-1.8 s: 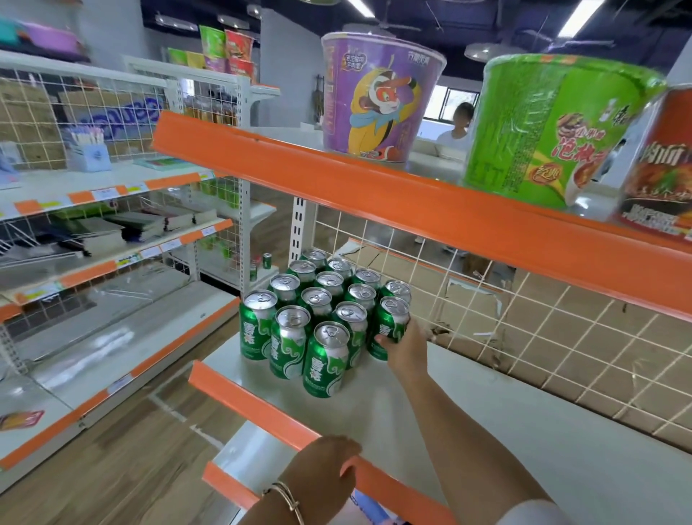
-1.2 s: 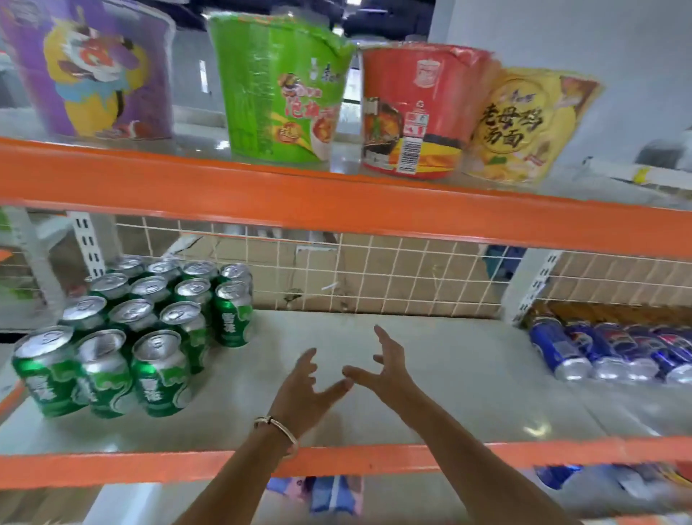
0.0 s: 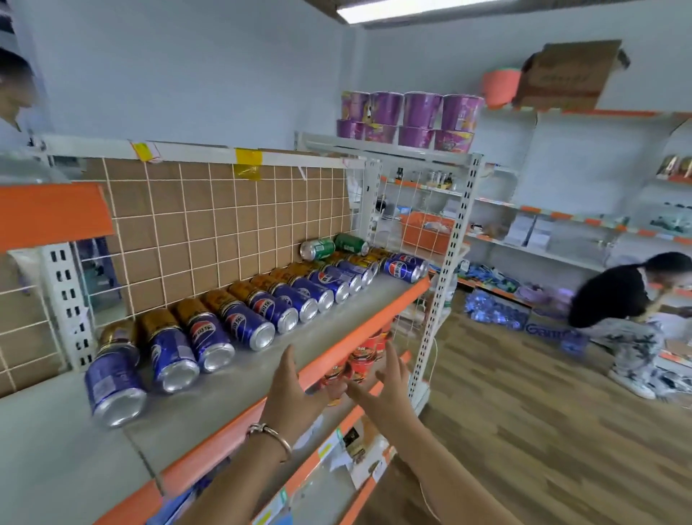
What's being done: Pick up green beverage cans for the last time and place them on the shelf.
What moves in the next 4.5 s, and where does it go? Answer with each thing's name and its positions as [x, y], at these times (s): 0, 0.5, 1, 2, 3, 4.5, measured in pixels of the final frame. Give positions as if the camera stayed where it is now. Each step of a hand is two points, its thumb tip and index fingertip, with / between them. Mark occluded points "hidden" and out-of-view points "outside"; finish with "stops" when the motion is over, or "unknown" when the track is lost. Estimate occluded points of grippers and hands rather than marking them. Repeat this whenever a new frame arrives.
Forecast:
green Sprite can: [317, 249] [317, 249] [317, 249] [320, 246] [297, 263] outside
green Sprite can: [350, 244] [350, 244] [350, 244] [355, 240] [313, 274] outside
left hand: [345, 382]/[294, 339] [347, 293]/[319, 273] [347, 258]/[342, 245] [329, 251]/[316, 249] [312, 252]/[301, 258] outside
right hand: [337, 381]/[383, 335] [344, 295]/[368, 277] [361, 262]/[370, 253] [355, 245]/[362, 236] [305, 255]/[291, 268] outside

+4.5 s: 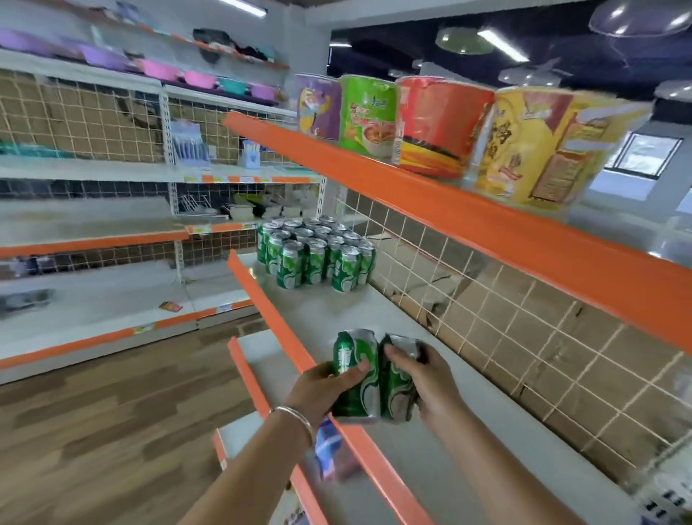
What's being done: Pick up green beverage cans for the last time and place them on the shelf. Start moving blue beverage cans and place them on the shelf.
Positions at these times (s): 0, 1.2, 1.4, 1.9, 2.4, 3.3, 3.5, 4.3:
green Sprite can: [356, 375] [294, 283] [293, 282] [294, 280] [304, 280] stops
green Sprite can: [399, 378] [341, 296] [336, 277] [329, 267] stops
left hand: [373, 366]/[364, 373] [300, 294]/[304, 276] [298, 293]/[305, 275] [295, 289]/[304, 275] [303, 288]/[309, 273] [308, 316]/[310, 305] [357, 342]/[361, 325] outside
right hand: [384, 351]/[391, 345] [320, 308]/[343, 289] [324, 286]/[336, 271] [317, 267]/[329, 265] [286, 300]/[306, 289] [316, 310]/[340, 292] [363, 341]/[393, 330] outside

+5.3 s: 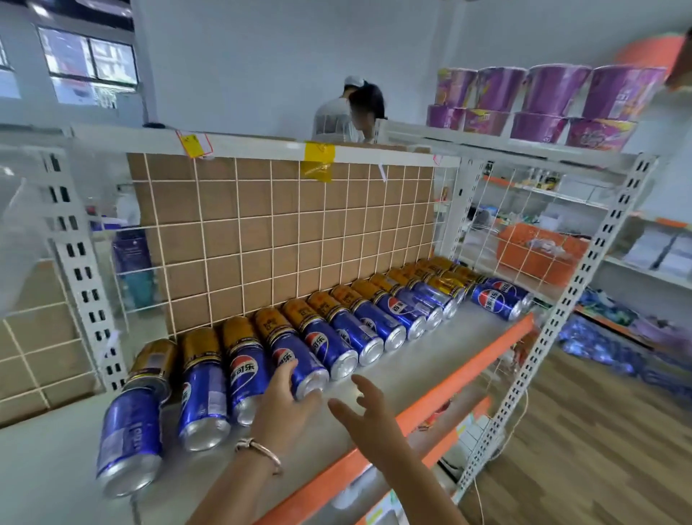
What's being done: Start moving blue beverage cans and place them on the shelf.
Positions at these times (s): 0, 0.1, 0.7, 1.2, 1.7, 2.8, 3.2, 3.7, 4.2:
blue Pepsi can: [299, 366] [299, 366] [309, 371] [330, 397] [338, 407] outside hidden hidden hidden
blue Pepsi can: [330, 350] [330, 350] [336, 353] [363, 381] [375, 380] outside hidden hidden hidden
left hand: [320, 386]/[298, 356] [324, 377]/[305, 346] [340, 385]/[332, 353] [350, 387]/[326, 395] [364, 393]/[321, 399] outside unknown
right hand: [329, 401]/[351, 373] [333, 390]/[353, 363] [336, 374]/[351, 356] [352, 385]/[357, 385] [365, 381]/[356, 388] outside unknown

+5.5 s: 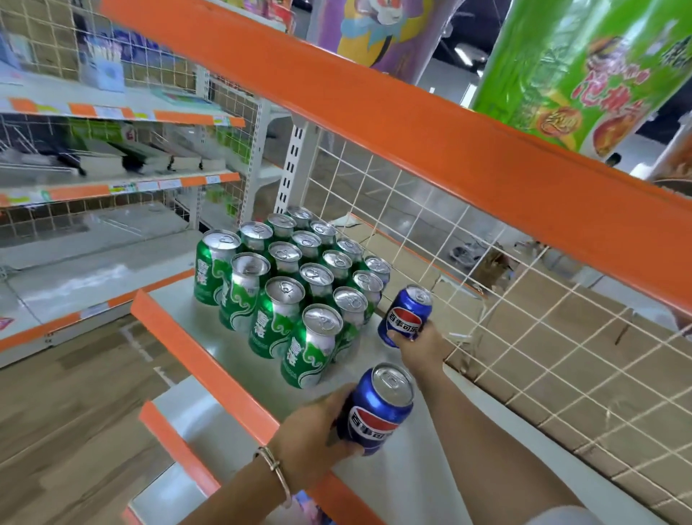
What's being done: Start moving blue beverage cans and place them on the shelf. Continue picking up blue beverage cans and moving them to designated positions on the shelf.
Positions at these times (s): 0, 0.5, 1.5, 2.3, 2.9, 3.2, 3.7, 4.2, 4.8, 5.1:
blue Pepsi can: [375, 409] [377, 408] [390, 327] [395, 323] stops
blue Pepsi can: [405, 316] [396, 306] [405, 293] stops
left hand: [364, 450]/[372, 382] [363, 451]/[372, 378] [358, 417]/[357, 375] [535, 481]/[506, 402] outside outside outside outside outside outside
right hand: [392, 337]/[408, 320] [381, 326]/[389, 313] [374, 348]/[390, 319] [530, 458]/[572, 449] outside outside outside outside outside outside

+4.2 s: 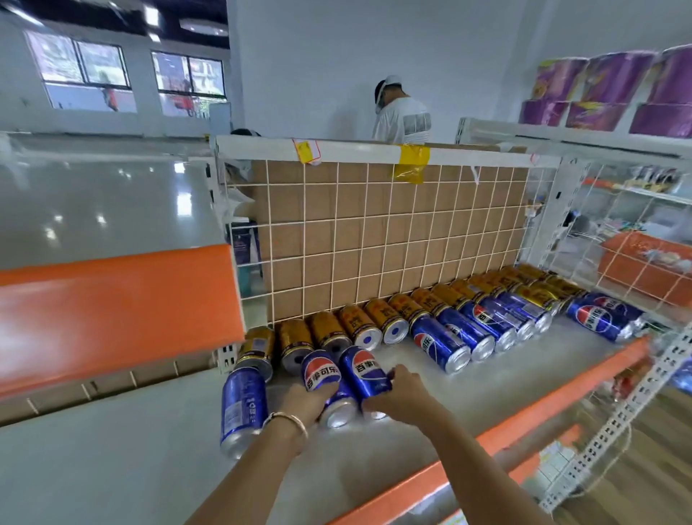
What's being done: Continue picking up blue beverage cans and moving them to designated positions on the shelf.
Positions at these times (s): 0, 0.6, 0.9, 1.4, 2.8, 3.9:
blue Pepsi can: [328, 388] [358, 419] [365, 423] [323, 473] outside outside
blue Pepsi can: [367, 380] [400, 405] [411, 402] [385, 446] outside outside
left hand: [341, 382]/[325, 394] [378, 397]/[362, 419] [388, 410]/[387, 416] [361, 459]/[346, 446] unknown
right hand: [362, 407]/[385, 383] [391, 405]/[392, 417] [404, 405]/[384, 405] [400, 482]/[355, 438] outside outside

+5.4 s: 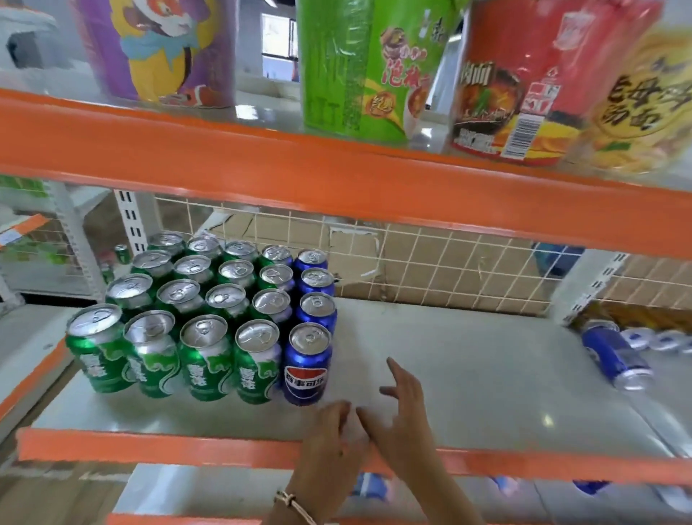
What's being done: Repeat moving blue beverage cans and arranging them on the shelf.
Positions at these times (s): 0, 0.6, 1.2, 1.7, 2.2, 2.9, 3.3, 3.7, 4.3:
blue Pepsi can: [615, 355] [615, 355] [615, 355] [613, 352] outside outside outside outside outside
left hand: [359, 420]/[356, 395] [664, 489]/[561, 415] outside/[670, 384] [662, 373]/[592, 335] outside outside outside outside outside
right hand: [356, 406]/[386, 355] [609, 470]/[676, 443] outside outside outside outside outside outside outside

